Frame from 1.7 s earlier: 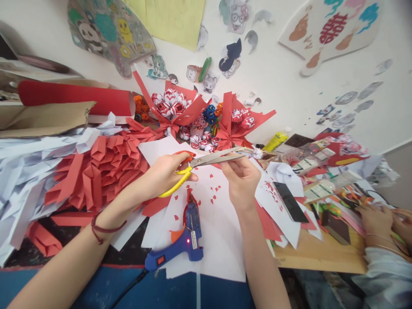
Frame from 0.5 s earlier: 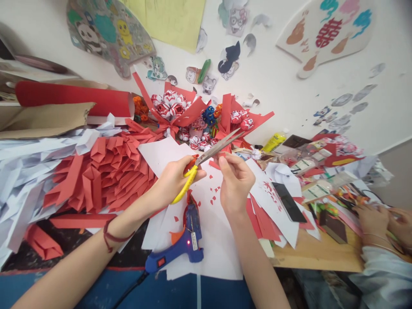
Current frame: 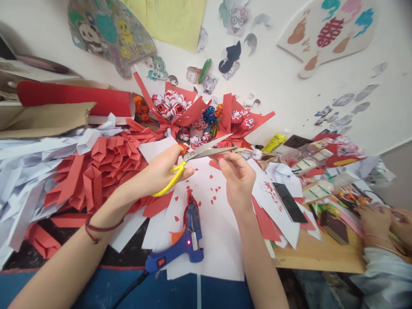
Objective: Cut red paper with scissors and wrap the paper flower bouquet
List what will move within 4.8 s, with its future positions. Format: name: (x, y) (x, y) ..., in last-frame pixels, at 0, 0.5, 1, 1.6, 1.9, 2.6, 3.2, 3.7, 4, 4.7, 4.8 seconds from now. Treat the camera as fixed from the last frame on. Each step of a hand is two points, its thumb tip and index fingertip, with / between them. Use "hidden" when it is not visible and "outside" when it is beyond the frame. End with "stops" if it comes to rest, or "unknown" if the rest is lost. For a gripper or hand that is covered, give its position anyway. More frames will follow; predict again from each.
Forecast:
scissors with yellow and red handles: (187, 159) (191, 164) (191, 164) (193, 164) (195, 164) (198, 165) (201, 165) (185, 150) (176, 146) (181, 146) (182, 145)
left hand: (192, 169)/(182, 163) (198, 175)/(185, 168) (197, 175)/(185, 168) (199, 176)/(185, 170) (202, 175)/(190, 171) (202, 175)/(190, 174) (208, 176)/(196, 176) (193, 158)/(179, 159) (183, 152)/(167, 143) (176, 151)/(171, 150) (190, 156)/(184, 152)
right hand: (220, 160)/(222, 158) (217, 166)/(220, 162) (217, 165)/(219, 162) (218, 163)/(219, 157) (219, 161)/(220, 156) (220, 161)/(222, 157) (220, 160)/(223, 160) (221, 159)/(219, 156) (220, 160)/(220, 158) (222, 159)/(221, 158) (212, 162)/(212, 162)

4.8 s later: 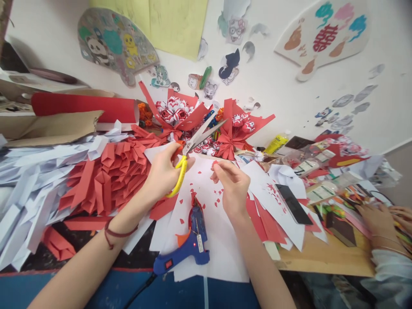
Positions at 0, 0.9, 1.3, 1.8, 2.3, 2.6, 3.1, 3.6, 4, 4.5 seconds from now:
scissors with yellow and red handles: (187, 149) (193, 158) (193, 160) (193, 158) (203, 167) (205, 169) stops
small piece of red paper: (215, 164) (203, 168) (204, 169) (215, 166) (231, 161) stops
left hand: (195, 159)/(188, 156) (207, 169)/(202, 163) (205, 171)/(201, 165) (204, 167)/(194, 164) (206, 179)/(198, 169) (211, 181)/(202, 173) stops
right hand: (216, 165)/(216, 165) (206, 171)/(205, 171) (208, 172)/(208, 169) (216, 167)/(216, 166) (233, 162)/(232, 160) (233, 163)/(232, 161) (230, 164)/(229, 163) stops

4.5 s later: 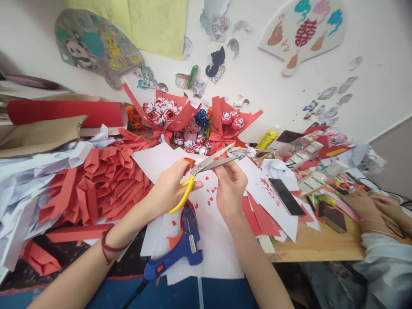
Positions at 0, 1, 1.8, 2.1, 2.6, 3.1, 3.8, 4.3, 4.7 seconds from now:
scissors with yellow and red handles: (194, 171) (195, 170) (194, 171) (194, 171) (195, 171) (196, 171) (196, 170) (196, 169) (174, 150)
small piece of red paper: (218, 160) (219, 160) (218, 160) (217, 160) (218, 160) (218, 159) (217, 159) (216, 158) (208, 161)
left hand: (199, 179)/(193, 174) (199, 181)/(190, 177) (198, 181)/(191, 179) (199, 181)/(190, 178) (199, 181)/(192, 178) (202, 181)/(193, 179) (202, 179)/(192, 180) (203, 179)/(195, 180) (180, 158)/(163, 153)

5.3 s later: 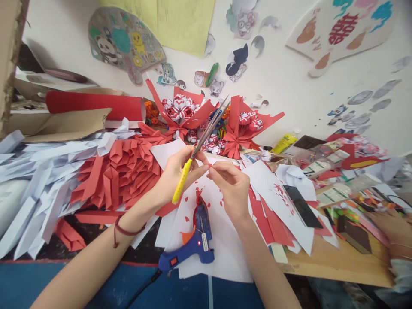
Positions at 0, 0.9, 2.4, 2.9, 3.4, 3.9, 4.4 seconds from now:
scissors with yellow and red handles: (194, 154) (203, 163) (204, 166) (204, 166) (207, 167) (210, 167) (211, 167)
small piece of red paper: (210, 166) (207, 171) (231, 160) (231, 161) (233, 160) stops
left hand: (212, 167)/(204, 163) (207, 170)/(204, 167) (209, 178)/(196, 172) (209, 177)/(196, 171) (211, 177)/(199, 173) (217, 178)/(202, 176) (216, 178)/(206, 175)
right hand: (210, 171)/(212, 169) (208, 175)/(208, 173) (231, 165)/(230, 163) stops

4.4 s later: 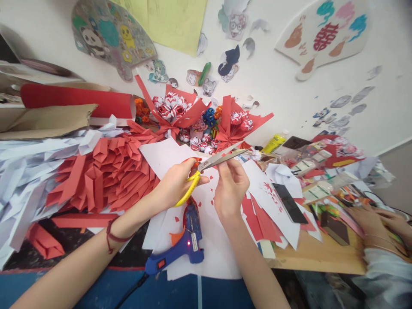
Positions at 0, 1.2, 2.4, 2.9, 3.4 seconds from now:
scissors with yellow and red handles: (202, 167) (183, 148) hidden (179, 149) (180, 151)
small piece of red paper: (225, 157) (236, 156) hidden hidden hidden
left hand: (206, 177)/(196, 174) (192, 153)/(181, 162) unknown
right hand: (222, 161)/(222, 160) (246, 155)/(242, 155) (237, 192)/(227, 181) (247, 188)/(235, 179) (233, 198)/(216, 189)

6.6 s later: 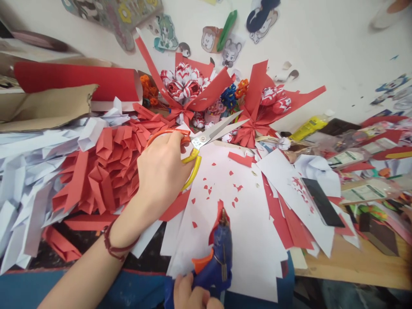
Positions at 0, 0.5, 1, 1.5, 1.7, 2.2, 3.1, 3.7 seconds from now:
scissors with yellow and red handles: (197, 142) (199, 143) (199, 142) (197, 141) (201, 140) (192, 140) (193, 136) (209, 129)
blue hot glue gun: (216, 267) (216, 263) (216, 257) (216, 251) (218, 250) (188, 225) (188, 194) (189, 223)
left hand: (186, 153)/(184, 146) (187, 155)/(185, 147) (189, 154)/(185, 147) (189, 153)/(184, 148) (189, 153)/(185, 148) (191, 145)/(183, 141) (188, 148)/(182, 144) (219, 140)/(204, 154)

